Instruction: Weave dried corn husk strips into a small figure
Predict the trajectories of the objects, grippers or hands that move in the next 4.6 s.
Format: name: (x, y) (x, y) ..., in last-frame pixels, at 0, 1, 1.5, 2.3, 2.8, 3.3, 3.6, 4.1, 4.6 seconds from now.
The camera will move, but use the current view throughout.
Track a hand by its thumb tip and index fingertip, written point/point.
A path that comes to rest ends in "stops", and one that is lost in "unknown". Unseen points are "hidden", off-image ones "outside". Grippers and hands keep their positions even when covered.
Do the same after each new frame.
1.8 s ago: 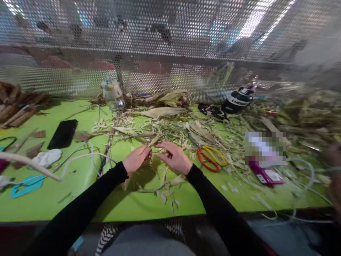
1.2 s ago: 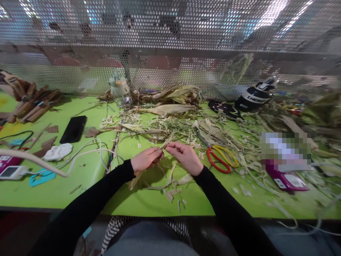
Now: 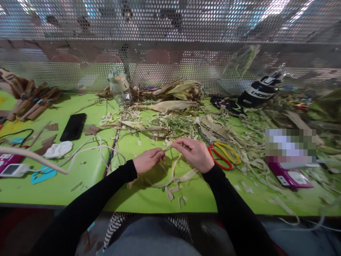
bundle of dried corn husk strips: (163, 151) (164, 154) (170, 164) (168, 178) (160, 155) (156, 146) (157, 149) (154, 165) (160, 146)
left hand: (164, 151)/(163, 160) (169, 154)/(166, 163) (170, 167)/(165, 178) (170, 181)/(159, 189) (166, 152)/(160, 165) (159, 143)/(158, 146) (158, 142)/(157, 150) (160, 157)/(162, 159) (161, 146)/(162, 145)
right hand: (173, 145)/(172, 146) (166, 150)/(166, 153) (169, 155)/(171, 160) (177, 177)/(174, 175) (168, 150)/(161, 156) (163, 152)/(163, 157) (165, 155)/(162, 154) (165, 151)/(164, 152) (165, 146)/(164, 150)

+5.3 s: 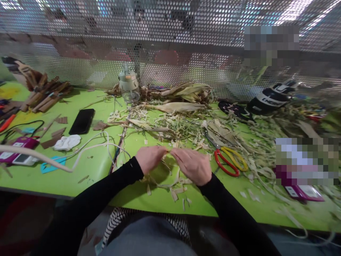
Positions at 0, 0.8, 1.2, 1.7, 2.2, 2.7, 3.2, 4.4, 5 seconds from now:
bundle of dried corn husk strips: (159, 164) (158, 163) (158, 161) (156, 168) (154, 171) (152, 171) (154, 174) (152, 176) (148, 176)
left hand: (164, 151)/(165, 155) (170, 145)/(170, 144) (171, 144)/(169, 142) (175, 148)/(169, 147) (173, 147)/(172, 148) (165, 137)/(160, 139) (169, 140)/(162, 143) (171, 152)/(171, 152) (167, 141)/(163, 144)
right hand: (171, 154)/(170, 155) (170, 151)/(171, 158) (172, 151)/(171, 153) (175, 148)/(171, 145) (174, 147)/(172, 149) (170, 151)/(168, 152) (172, 149)/(171, 151) (176, 145)/(176, 150) (170, 151)/(168, 150)

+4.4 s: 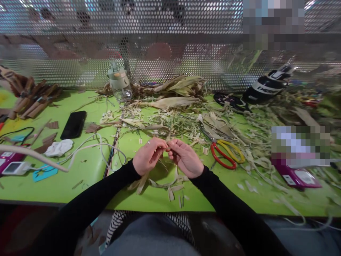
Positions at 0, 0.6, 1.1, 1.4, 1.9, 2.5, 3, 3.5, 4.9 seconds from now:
bundle of dried corn husk strips: (146, 176) (143, 176) (144, 176) (143, 175) (144, 177) (147, 183) (147, 176) (153, 175) (148, 177)
left hand: (164, 150)/(165, 150) (160, 139)/(156, 142) (161, 141)/(159, 144) (161, 141)/(158, 144) (164, 149)/(164, 150) (168, 160)/(164, 159) (165, 148)/(160, 148) (167, 149)/(159, 149) (160, 150)/(165, 142)
right hand: (169, 142)/(171, 147) (165, 149)/(162, 148) (162, 149)/(161, 150) (164, 144)/(164, 150) (166, 143)/(170, 153) (161, 152)/(164, 154) (167, 148)/(166, 150) (171, 146)/(170, 150) (170, 146)/(167, 145)

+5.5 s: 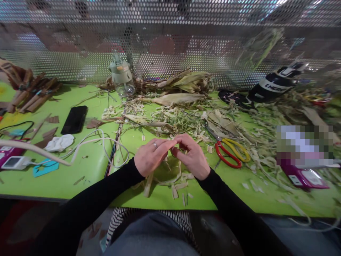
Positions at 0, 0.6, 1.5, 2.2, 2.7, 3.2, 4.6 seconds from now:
bundle of dried corn husk strips: (151, 178) (152, 176) (147, 167) (146, 165) (149, 174) (150, 171) (157, 165)
left hand: (166, 148)/(175, 141) (165, 148)/(173, 141) (163, 137)/(160, 140) (160, 133)/(157, 135) (172, 147)/(166, 147) (170, 143)/(166, 144) (162, 139)/(160, 140)
right hand: (174, 147)/(172, 146) (176, 142)/(175, 146) (173, 150)/(172, 153) (169, 150)/(169, 147) (189, 134)/(188, 127) (166, 149)/(168, 145) (175, 147)/(172, 146)

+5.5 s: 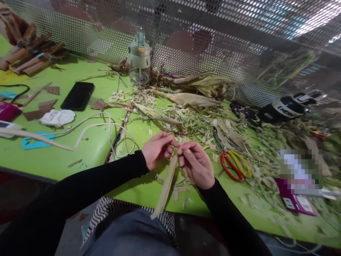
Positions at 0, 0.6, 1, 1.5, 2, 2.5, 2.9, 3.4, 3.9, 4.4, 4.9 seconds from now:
bundle of dried corn husk strips: (168, 179) (165, 178) (166, 176) (166, 179) (165, 180) (166, 181) (166, 181) (166, 179) (167, 174) (170, 183) (170, 186)
left hand: (173, 135)/(170, 138) (176, 139)/(172, 139) (175, 136)/(173, 137) (174, 149)/(177, 140) (173, 146)/(177, 141) (175, 150)/(175, 147) (176, 149)/(174, 150) (175, 143)/(171, 144) (169, 140)/(166, 142) (181, 149)/(174, 151) (189, 157)/(182, 156)
right hand: (185, 148)/(183, 150) (183, 150)/(179, 151) (183, 147)/(181, 145) (179, 146)/(177, 144) (177, 149)/(176, 147) (180, 148)/(186, 146) (186, 145)/(190, 144) (187, 150)/(188, 152) (188, 158)/(187, 162) (183, 154)/(184, 160) (189, 147)/(186, 149)

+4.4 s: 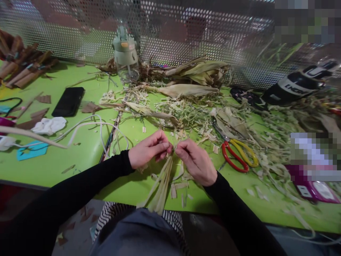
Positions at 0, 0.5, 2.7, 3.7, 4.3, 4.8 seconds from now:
bundle of dried corn husk strips: (163, 180) (165, 184) (175, 160) (180, 164) (181, 163) (184, 128)
scissors with red and yellow handles: (234, 151) (234, 151) hidden (217, 192) (208, 184) (211, 167)
left hand: (172, 143)/(166, 146) (181, 151)/(176, 151) (178, 129)/(172, 129) (185, 140)/(176, 124) (182, 138)/(172, 120) (174, 135)/(168, 130)
right hand: (176, 148)/(178, 155) (180, 140)/(179, 143) unknown

